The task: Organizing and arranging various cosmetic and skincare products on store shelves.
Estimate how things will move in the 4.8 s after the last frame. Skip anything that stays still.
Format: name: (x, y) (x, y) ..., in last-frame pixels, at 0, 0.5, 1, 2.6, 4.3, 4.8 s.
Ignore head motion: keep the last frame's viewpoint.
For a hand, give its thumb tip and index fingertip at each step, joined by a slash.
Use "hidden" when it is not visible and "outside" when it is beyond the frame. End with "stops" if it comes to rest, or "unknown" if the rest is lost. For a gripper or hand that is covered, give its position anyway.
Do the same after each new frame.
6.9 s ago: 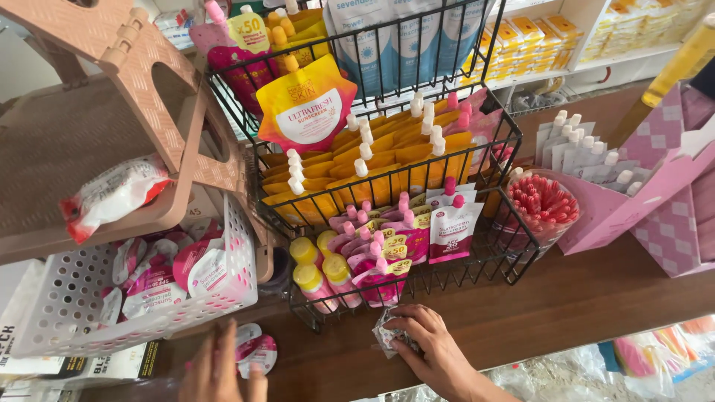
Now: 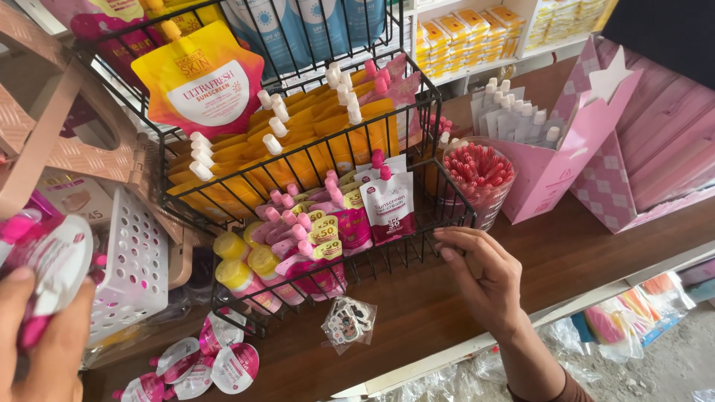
right hand: (447, 248)/(443, 235) (437, 254)/(433, 241) (423, 267)/(417, 254) (435, 268)/(431, 257) (433, 271)/(427, 261) (431, 270)/(425, 262)

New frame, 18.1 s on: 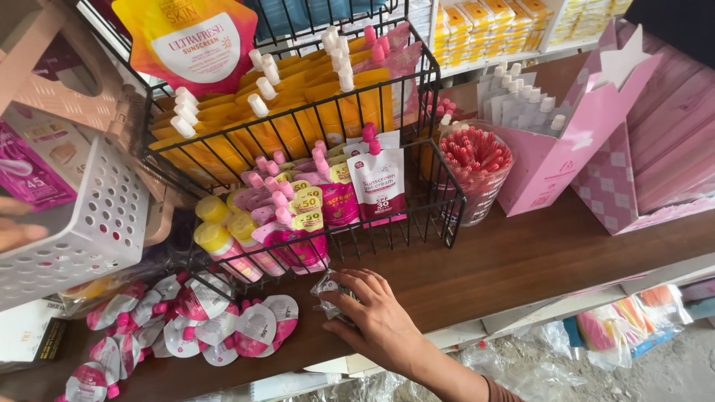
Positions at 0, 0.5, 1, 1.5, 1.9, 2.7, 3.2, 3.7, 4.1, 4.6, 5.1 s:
round pink and white spouted sachet: hidden hidden (294, 330) (372, 324) (370, 316) (452, 213) (371, 214) stops
right hand: (327, 326)/(324, 295) (328, 325)/(326, 292) (348, 349)/(347, 296) (393, 307)/(373, 298) (387, 327)/(379, 294) (479, 207)/(475, 179) (373, 198)/(370, 189) stops

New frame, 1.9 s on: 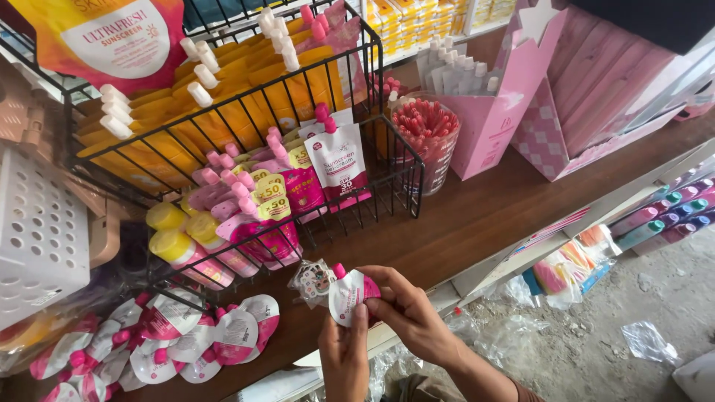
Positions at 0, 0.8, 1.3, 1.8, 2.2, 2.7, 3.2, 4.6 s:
round pink and white spouted sachet: (352, 296) (415, 178) (339, 196) (340, 193) (342, 191) (343, 193) (342, 193) (335, 193)
left hand: (350, 310)/(355, 300) (388, 289)/(386, 313) (387, 282)/(384, 292) stops
right hand: (370, 300)/(358, 272) (437, 170)/(431, 144) (339, 180)/(335, 171) (340, 181)/(332, 173) (341, 177)/(334, 169) (342, 178)/(333, 172) (340, 178)/(331, 173) (335, 180)/(326, 175)

